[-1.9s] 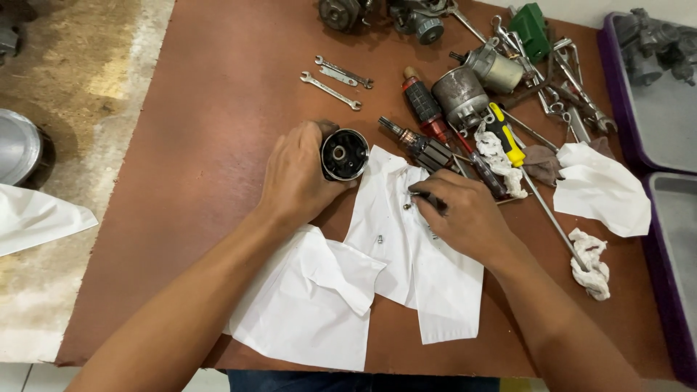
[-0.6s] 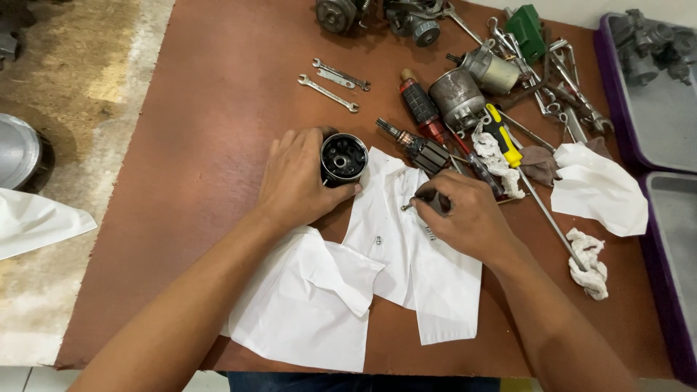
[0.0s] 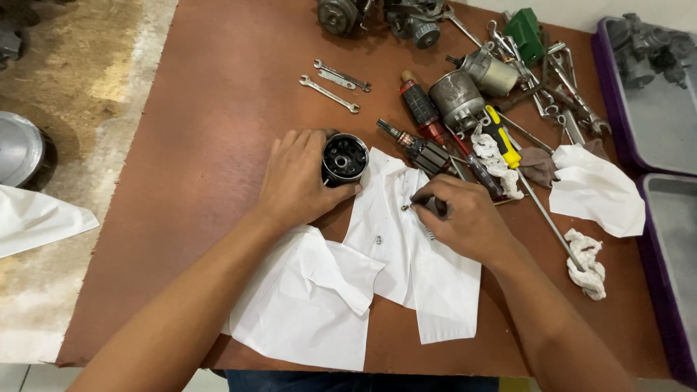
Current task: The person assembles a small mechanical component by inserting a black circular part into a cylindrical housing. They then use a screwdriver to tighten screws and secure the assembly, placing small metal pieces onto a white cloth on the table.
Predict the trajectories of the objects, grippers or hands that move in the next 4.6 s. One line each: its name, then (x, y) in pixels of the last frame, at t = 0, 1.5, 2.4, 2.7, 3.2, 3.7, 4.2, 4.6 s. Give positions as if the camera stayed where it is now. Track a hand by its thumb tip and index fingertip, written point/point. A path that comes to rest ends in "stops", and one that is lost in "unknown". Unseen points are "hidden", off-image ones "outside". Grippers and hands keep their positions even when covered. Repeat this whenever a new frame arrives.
small dark screwdriver tool: (436, 206) (434, 209) (434, 209) (434, 207) (440, 204) (435, 197) (362, 154) (356, 152)
small metal coil spring: (411, 204) (411, 200) (410, 200) (409, 199) (403, 199) (409, 198) (348, 159) hidden
right hand: (418, 203)/(416, 200) (417, 211)/(411, 196) (417, 207)/(412, 202) (416, 203)/(413, 201) (425, 208)/(416, 196) (409, 205)/(410, 191) (350, 166)/(352, 153) (346, 162)/(351, 151)

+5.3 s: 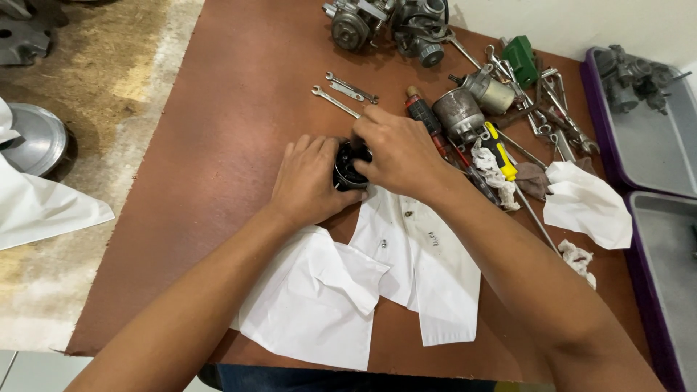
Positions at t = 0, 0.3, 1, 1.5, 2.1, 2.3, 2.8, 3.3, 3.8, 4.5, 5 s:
round motor housing with black insert: (350, 166) (353, 164) (355, 163) (357, 165) (362, 181) (358, 185) stops
small dark screwdriver tool: hidden hidden (423, 134) (455, 191) (457, 176) (495, 171) (501, 213) (501, 218) (512, 210) (461, 190) (417, 172)
small carbon brush with wire: hidden hidden hidden hidden hidden (462, 203) (473, 218) (477, 219) (479, 214) (425, 194) (379, 173)
left hand: (361, 196)/(343, 146) (362, 196)/(343, 145) (362, 198)/(345, 145) (362, 202)/(349, 146) (361, 219)/(360, 162) (354, 220)/(361, 167) (351, 223)/(363, 168) (350, 222)/(363, 166) (351, 224)/(362, 168) (348, 223)/(358, 170) (349, 224)/(354, 178)
right hand: (359, 160)/(361, 142) (359, 162)/(364, 137) (407, 147)/(402, 132) (443, 197)/(436, 185) (441, 185)/(435, 171) (474, 180)/(469, 166) (489, 221)/(482, 212) (488, 222)/(482, 215) (488, 223)/(483, 205) (436, 203)/(436, 187) (387, 179)/(390, 166)

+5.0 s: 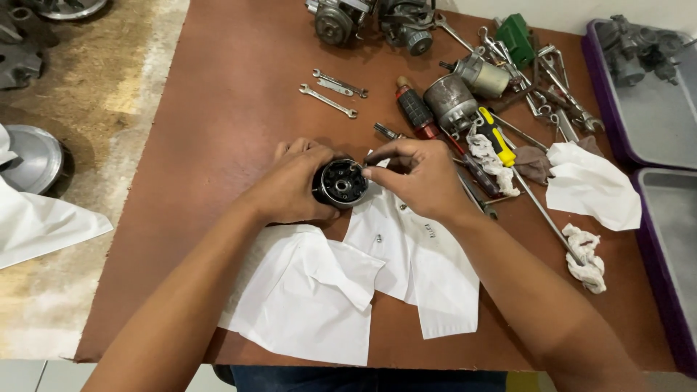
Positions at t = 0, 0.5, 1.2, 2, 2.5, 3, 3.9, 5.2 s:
round motor housing with black insert: (342, 182) (343, 185) (346, 187) (347, 186) (349, 185) (349, 185) (356, 185) (355, 184)
small dark screwdriver tool: (399, 164) (399, 163) (393, 174) (394, 179) (403, 174) (396, 173) (404, 180) hidden
small carbon brush with wire: (360, 168) (363, 164) (355, 174) (354, 174) (367, 168) (367, 169) (373, 178) (355, 181)
left hand: (334, 221)/(338, 175) (331, 223)/(346, 166) (342, 228)/(340, 181) (348, 228)/(339, 175) (346, 230)/(342, 170) (347, 227)/(339, 174) (358, 223)/(349, 168) (370, 220)/(341, 174)
right hand: (368, 173)/(371, 160) (371, 172)/(371, 160) (363, 183)/(366, 171) (362, 180)/(364, 171) (373, 174)/(376, 160) (373, 176)/(374, 163) (377, 186)/(377, 176) (366, 181)/(360, 177)

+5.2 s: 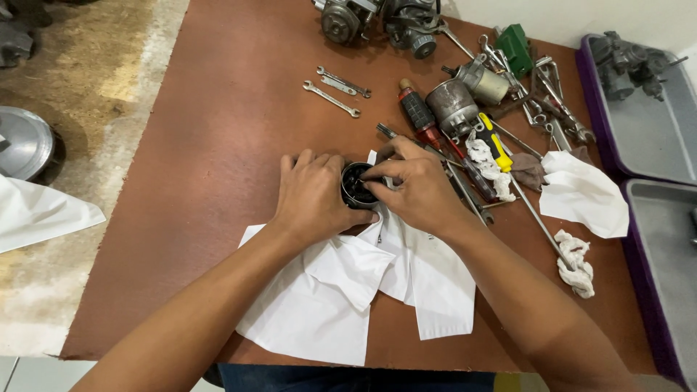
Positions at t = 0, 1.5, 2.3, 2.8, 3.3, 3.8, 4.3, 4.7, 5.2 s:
left hand: (373, 222)/(345, 174) (369, 228)/(353, 173) (352, 167)/(345, 193) (349, 175)/(353, 180) (351, 183)/(351, 186) (347, 184)/(350, 187) (351, 176)/(345, 185) (347, 180)/(338, 185) (349, 187)/(342, 189)
right hand: (372, 182)/(366, 178) (358, 187)/(369, 170) stops

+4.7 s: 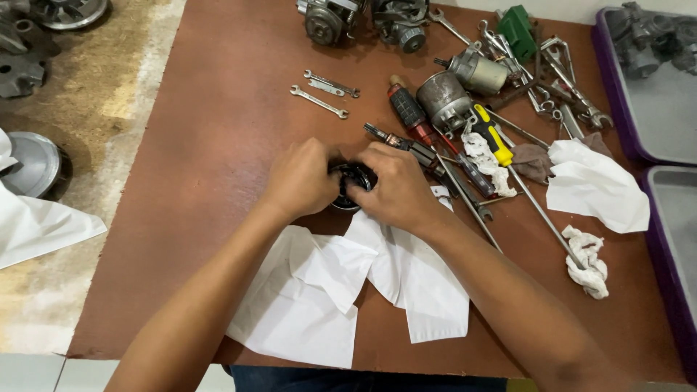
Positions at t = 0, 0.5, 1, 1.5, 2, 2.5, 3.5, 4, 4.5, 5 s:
left hand: (334, 176)/(327, 182) (336, 183)/(330, 186) (335, 182)/(335, 171) (335, 182)/(340, 166) stops
right hand: (349, 184)/(354, 171) (350, 184)/(354, 168) (351, 186)/(355, 165) (357, 182)/(357, 164) (350, 180)/(357, 168) (358, 178)/(357, 169) (440, 186)/(434, 176) (445, 182)/(447, 168) (416, 178)/(436, 141) (416, 176)/(434, 147)

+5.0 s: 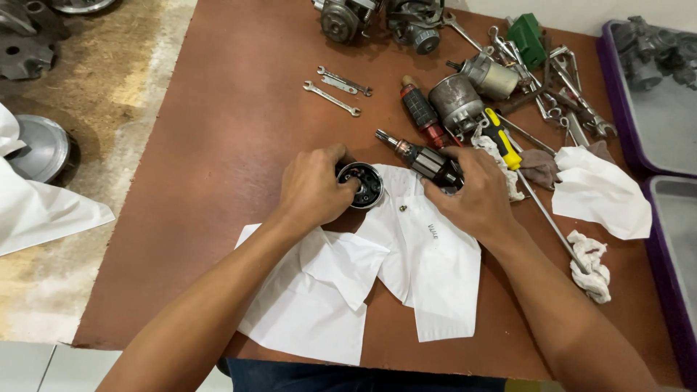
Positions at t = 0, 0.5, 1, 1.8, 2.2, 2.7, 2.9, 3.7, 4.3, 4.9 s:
small dark screwdriver tool: hidden hidden hidden (474, 185) (487, 196) (484, 201) (476, 203) (455, 213) (463, 212) (460, 236)
small carbon brush with wire: hidden hidden hidden hidden (451, 196) (450, 196) (441, 196) (428, 209) stops
right hand: (424, 178)/(443, 151) (425, 178)/(444, 151) (426, 179)/(444, 150) (454, 175)/(450, 167) (467, 195)/(466, 187) (458, 200)/(456, 189) (445, 199)/(445, 189) (433, 215)/(430, 201) (447, 219)/(438, 197) (445, 241)/(434, 228)

